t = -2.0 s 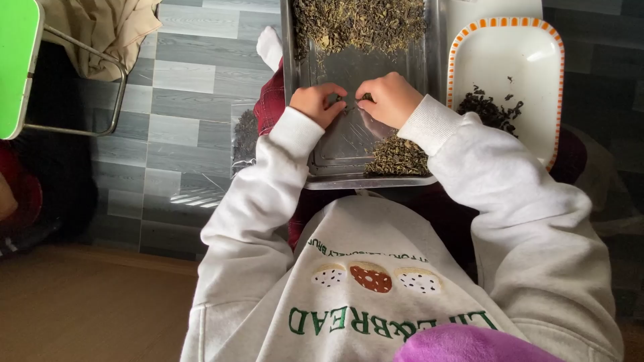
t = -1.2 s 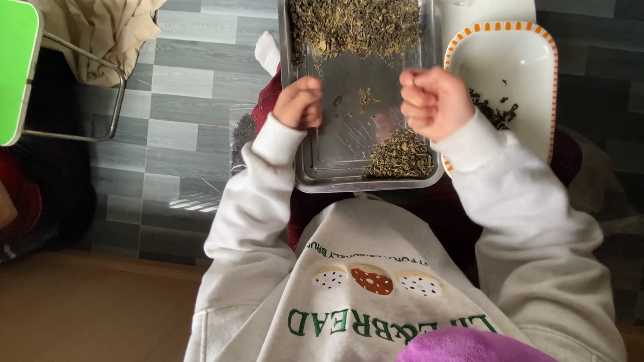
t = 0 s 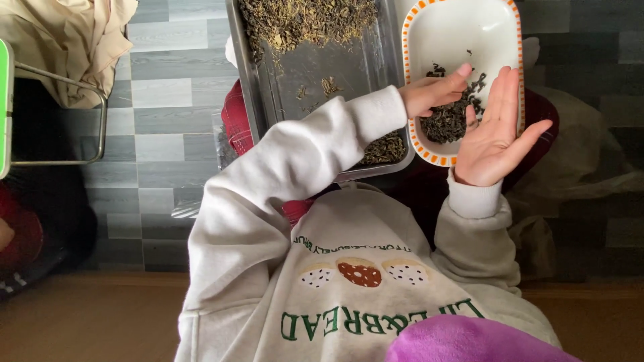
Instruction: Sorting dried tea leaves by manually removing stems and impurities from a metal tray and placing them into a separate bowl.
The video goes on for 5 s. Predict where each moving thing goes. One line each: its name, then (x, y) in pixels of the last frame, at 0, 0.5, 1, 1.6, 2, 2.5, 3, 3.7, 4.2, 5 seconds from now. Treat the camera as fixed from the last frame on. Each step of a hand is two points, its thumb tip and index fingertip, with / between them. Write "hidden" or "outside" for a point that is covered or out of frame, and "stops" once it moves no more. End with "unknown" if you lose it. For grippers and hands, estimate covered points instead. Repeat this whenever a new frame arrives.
pinch of dried tea leaves: hidden hidden hidden hidden hidden hidden hidden hidden (334, 9) (333, 32)
left hand: (466, 65)/(470, 80) (333, 79)/(313, 35) (367, 125)/(351, 78) (376, 139)/(351, 93) (373, 134)/(350, 91) (387, 149)/(379, 104) (415, 178)/(437, 114) (314, 40)/(316, 14) (334, 13)/(343, 0) (341, 27)/(346, 23)
right hand: (547, 128)/(513, 68) (544, 134)/(517, 80) (499, 132)/(462, 106) (486, 125)/(445, 114) (484, 123)/(442, 117) (468, 123)/(440, 121) (500, 117)/(418, 67) (466, 120)/(431, 97) (438, 126)/(412, 119) (445, 126)/(426, 135)

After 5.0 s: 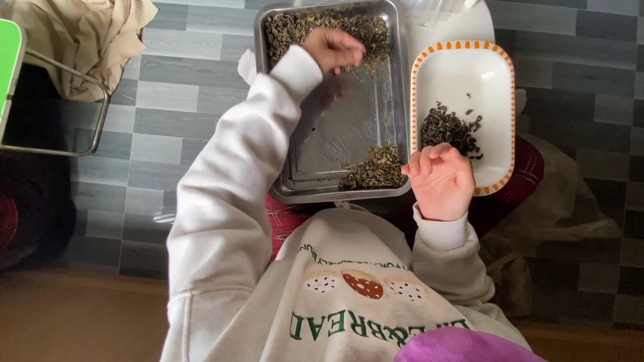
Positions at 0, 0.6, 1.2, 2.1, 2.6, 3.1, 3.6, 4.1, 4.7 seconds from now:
pinch of dried tea leaves: (356, 58) (336, 126) stops
left hand: (360, 56)/(364, 53) (341, 108)/(352, 106) (321, 120)/(326, 113) (338, 134)/(336, 128) (338, 140)/(330, 131) (332, 144)/(331, 129) (332, 136)/(329, 120) (305, 99)/(313, 101) (329, 141)/(329, 129)
right hand: (449, 152)/(433, 158) (422, 140)/(409, 139) (343, 139)/(345, 132) (382, 100)/(376, 105) (359, 125)/(362, 120) (364, 100)/(359, 104) (346, 146)/(341, 144) (352, 118)/(347, 121) (348, 108)/(349, 127)

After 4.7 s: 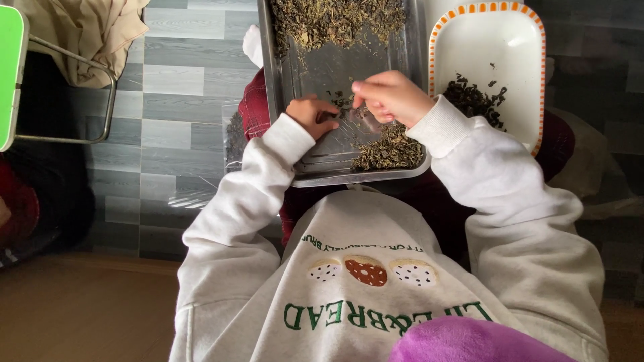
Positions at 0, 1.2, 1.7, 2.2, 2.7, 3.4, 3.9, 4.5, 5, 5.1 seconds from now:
left hand: (338, 123)/(338, 110) (307, 81)/(318, 89) (323, 109)/(322, 100) (330, 107)/(326, 104) (314, 89)/(317, 93) (340, 120)/(332, 114) (343, 143)/(343, 138) (318, 107)/(316, 110) (339, 125)/(332, 119) (338, 126)/(333, 116)
right hand: (358, 87)/(359, 107) (377, 69)/(379, 84) (363, 100)/(362, 107) (363, 115)/(366, 114) (362, 105)/(361, 106) (362, 120)/(356, 123) (382, 80)/(383, 80) (388, 71)/(388, 77) (352, 78)/(354, 102) (354, 89)/(351, 103)

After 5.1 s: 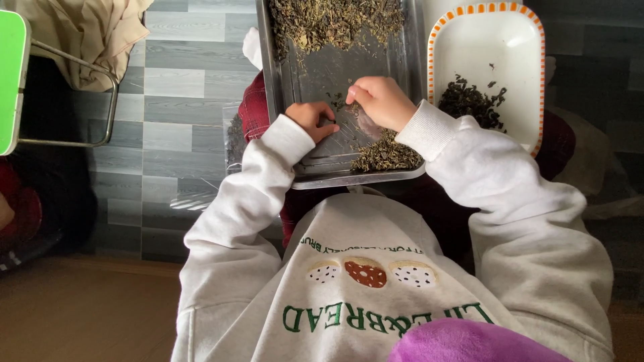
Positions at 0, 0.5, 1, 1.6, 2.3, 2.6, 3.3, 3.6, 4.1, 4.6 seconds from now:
left hand: (337, 127)/(332, 117) (336, 120)/(331, 118) (304, 93)/(304, 98) (325, 97)/(327, 87) (319, 84)/(319, 85) (299, 83)/(293, 85) (401, 87)/(406, 90) (467, 91)/(468, 87) (521, 51)/(528, 68) (504, 72)/(530, 73)
right hand: (353, 91)/(349, 104) (349, 107)/(350, 104) (374, 54)/(373, 65) (339, 92)/(342, 95) (341, 111)/(339, 106) (344, 103)/(344, 105) (479, 98)/(464, 105) (514, 101)/(486, 87) (469, 111)/(499, 75) (452, 140)/(478, 87)

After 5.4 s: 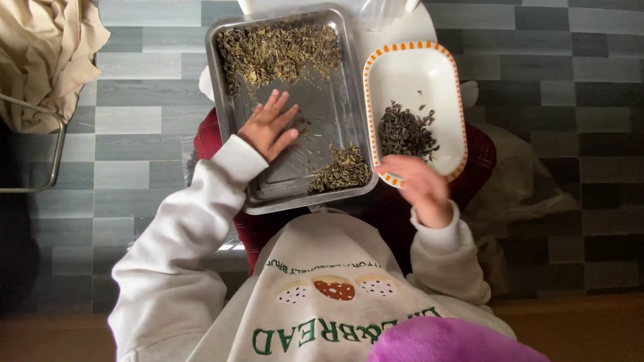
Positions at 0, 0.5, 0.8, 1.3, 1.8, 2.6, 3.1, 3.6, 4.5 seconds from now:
pinch of dried tea leaves: hidden hidden hidden hidden hidden (291, 39) (280, 29) (281, 58) (288, 122)
left hand: (298, 132)/(297, 106) (341, 160)/(334, 118) (347, 179)/(350, 153) (348, 178)/(340, 147) (322, 124)/(318, 95) (288, 39)/(290, 30) (283, 26)/(280, 18) (282, 52)/(282, 53) (279, 106)/(290, 101)
right hand: (405, 188)/(391, 155) (336, 208)/(338, 145) (336, 208)/(339, 148) (334, 205)/(339, 148) (337, 207)/(343, 148) (337, 205)/(341, 156) (337, 204)/(341, 156) (337, 202)/(340, 154) (334, 209)/(336, 160)

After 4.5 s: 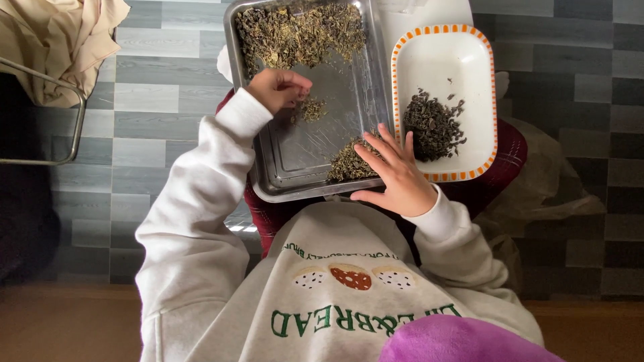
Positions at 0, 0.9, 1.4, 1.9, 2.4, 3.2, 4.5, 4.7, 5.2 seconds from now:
left hand: (299, 91)/(310, 86) (305, 92)/(301, 92) (307, 114)/(308, 103) (312, 109)/(304, 102) (269, 93)/(288, 93) (293, 103)/(289, 101) (303, 94)/(295, 101) (304, 107)/(303, 100) (299, 93)/(301, 94)
right hand: (351, 201)/(356, 151) (322, 107)/(325, 104) (322, 102)/(325, 101) (327, 78)/(333, 76) (310, 101)/(307, 97) (302, 91)/(307, 95) (309, 86)/(321, 99) (313, 91)/(313, 93) (317, 94)/(314, 97)

